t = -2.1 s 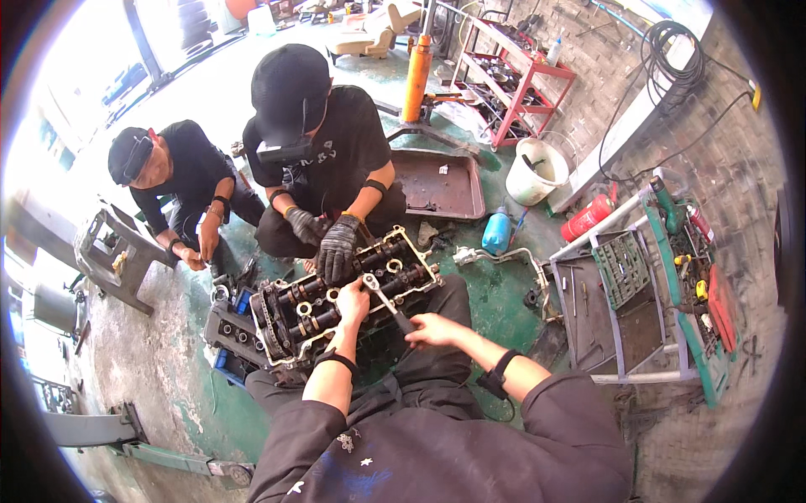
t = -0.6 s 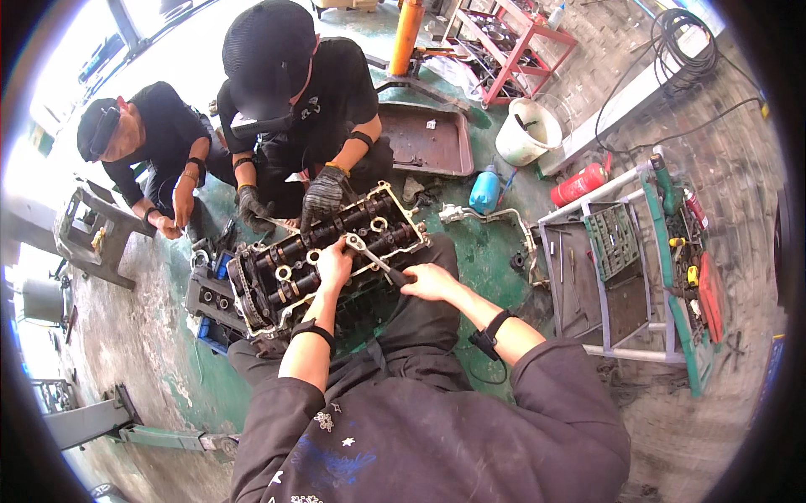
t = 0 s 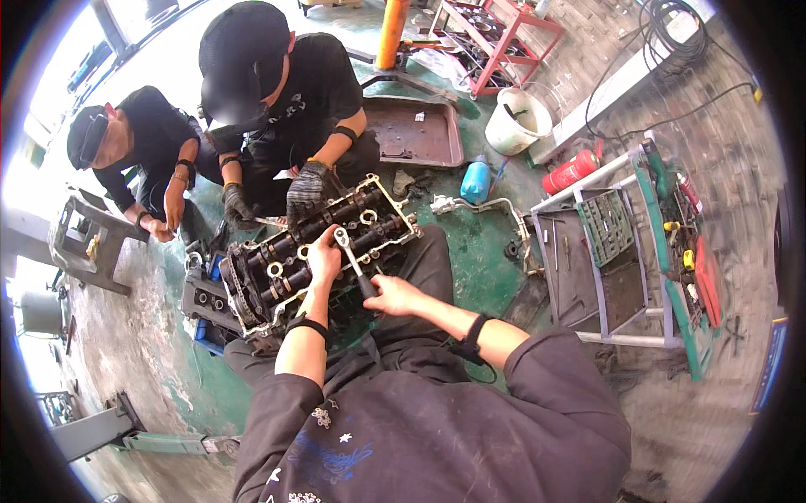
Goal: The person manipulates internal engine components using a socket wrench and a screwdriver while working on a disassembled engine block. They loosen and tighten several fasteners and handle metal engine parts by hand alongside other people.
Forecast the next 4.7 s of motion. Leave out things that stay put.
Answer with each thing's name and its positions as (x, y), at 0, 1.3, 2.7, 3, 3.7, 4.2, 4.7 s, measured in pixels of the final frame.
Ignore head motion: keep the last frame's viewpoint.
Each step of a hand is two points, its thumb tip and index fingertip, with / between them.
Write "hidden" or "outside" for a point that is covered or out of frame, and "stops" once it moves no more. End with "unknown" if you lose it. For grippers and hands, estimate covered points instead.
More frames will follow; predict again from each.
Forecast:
chrome ratchet wrench with black handle: (356, 268) (333, 278) (374, 240) (352, 270) (361, 245) (365, 250) (336, 272)
right hand: (365, 300)/(373, 283) (327, 306)/(328, 303) (402, 248)/(398, 242) (360, 296)/(361, 293) (381, 254)/(386, 254) (380, 258)/(388, 262) (332, 284)/(335, 296)

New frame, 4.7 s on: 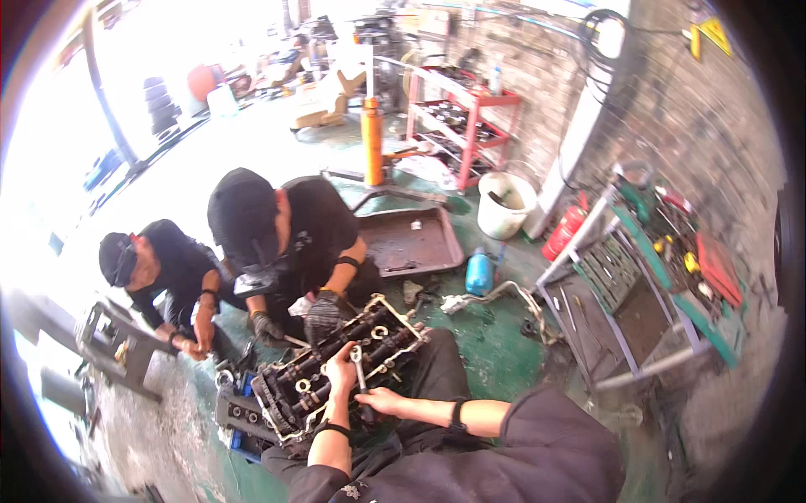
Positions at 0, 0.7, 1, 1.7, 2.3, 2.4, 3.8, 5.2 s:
chrome ratchet wrench with black handle: (361, 381) (396, 348) (398, 351) (382, 374) (400, 355) stops
left hand: (361, 352)/(358, 340) (369, 350)/(357, 343) (369, 349)/(362, 342) (365, 351)/(361, 346) (365, 352)/(362, 346) (364, 353)/(362, 347) (367, 351)/(360, 350) (347, 364)/(341, 357)
right hand: (358, 392)/(363, 402) (409, 348)/(413, 347) (410, 356)/(412, 356) (382, 388)/(384, 394) (412, 356)/(411, 362) (410, 360)/(408, 366) (403, 361)/(403, 358) (365, 354)/(364, 338)

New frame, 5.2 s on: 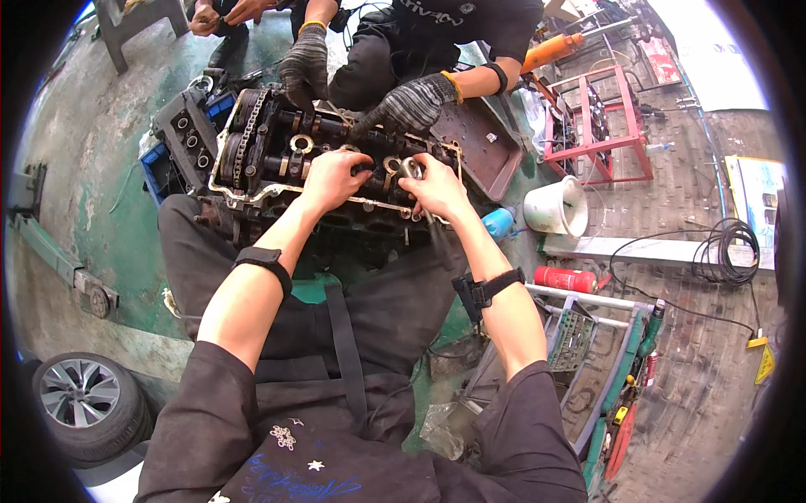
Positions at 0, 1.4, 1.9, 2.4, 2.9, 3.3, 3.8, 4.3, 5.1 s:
chrome ratchet wrench with black handle: (429, 216) (432, 167) (419, 169) (424, 166) (429, 171) (423, 220) (432, 168) (424, 168) (432, 171)
right hand: (402, 181)/(411, 165) (427, 177)/(409, 160) (411, 182)/(414, 161) (420, 174)/(418, 157) (423, 172)/(401, 160) (399, 175)/(412, 176) (425, 180)/(412, 160) (415, 181)/(410, 159) (436, 171)/(409, 163)

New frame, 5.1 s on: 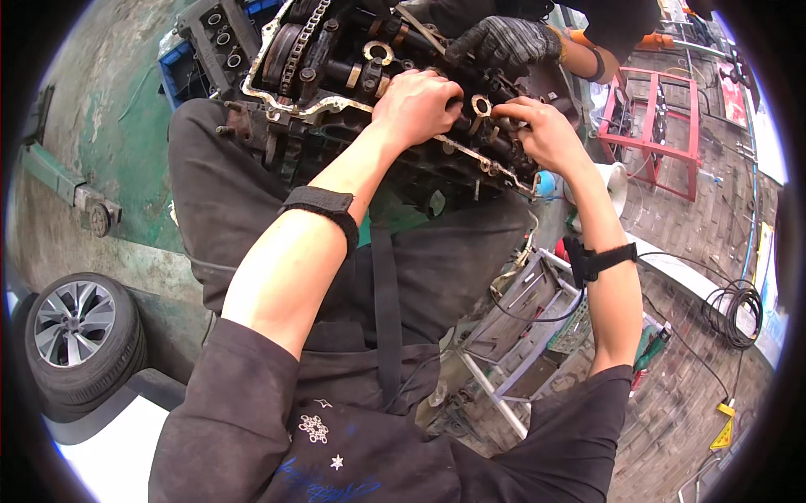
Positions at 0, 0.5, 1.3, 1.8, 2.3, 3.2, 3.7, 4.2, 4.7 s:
chrome ratchet wrench with black handle: (521, 124) (508, 170) (565, 148) (555, 145) (560, 144) (569, 132) (528, 165) (542, 166) (566, 144)
right hand: (525, 126)/(497, 107) (495, 129)/(502, 109) (501, 125)/(497, 112) (487, 117)/(499, 112) (492, 120)/(498, 115) (496, 124)/(492, 118) (490, 120)/(492, 119) stops

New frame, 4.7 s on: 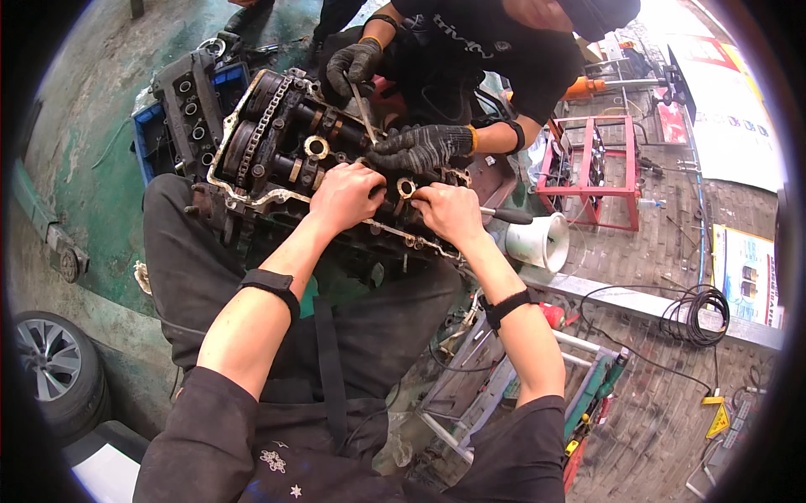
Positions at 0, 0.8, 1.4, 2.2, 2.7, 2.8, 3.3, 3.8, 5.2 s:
chrome ratchet wrench with black handle: (484, 211) (466, 235) (451, 204) (456, 182) (448, 186) (441, 195) (406, 238) (409, 241) (383, 233)
left hand: (383, 189)/(380, 181) (377, 190)/(374, 184) (380, 186)/(377, 180) (383, 189)/(380, 181) (380, 192)/(381, 179) (378, 194)/(384, 176) (390, 195)/(404, 178) (401, 195)/(402, 188) (395, 198)/(427, 186)
right hand: (415, 199)/(417, 195) (410, 200)/(414, 200) (432, 201)/(446, 179) (422, 201)/(411, 187) (413, 191)/(417, 173) (405, 193)/(413, 175) (396, 195)/(419, 160) (403, 199)/(429, 167) (344, 264)/(341, 253)

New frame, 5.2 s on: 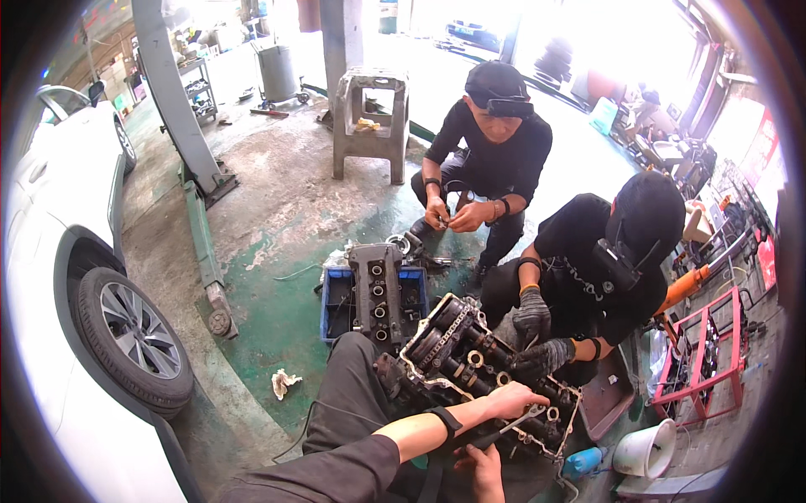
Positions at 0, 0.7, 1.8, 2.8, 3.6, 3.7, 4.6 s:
chrome ratchet wrench with black handle: (506, 429) (508, 431) (541, 420) (547, 426) (505, 428) (507, 426) (534, 426)
left hand: (522, 405)/(548, 399) (523, 407)/(546, 399) (524, 400)/(537, 381) (529, 410)/(540, 395) (524, 399)/(541, 394) (524, 397)/(540, 392) (521, 402)/(532, 388)
right hand: (470, 442)/(470, 436) (472, 449)/(478, 446) (555, 440)/(557, 433) (558, 439)/(562, 435) (468, 453)/(479, 446) (474, 455)/(486, 447) (544, 453)/(546, 451)

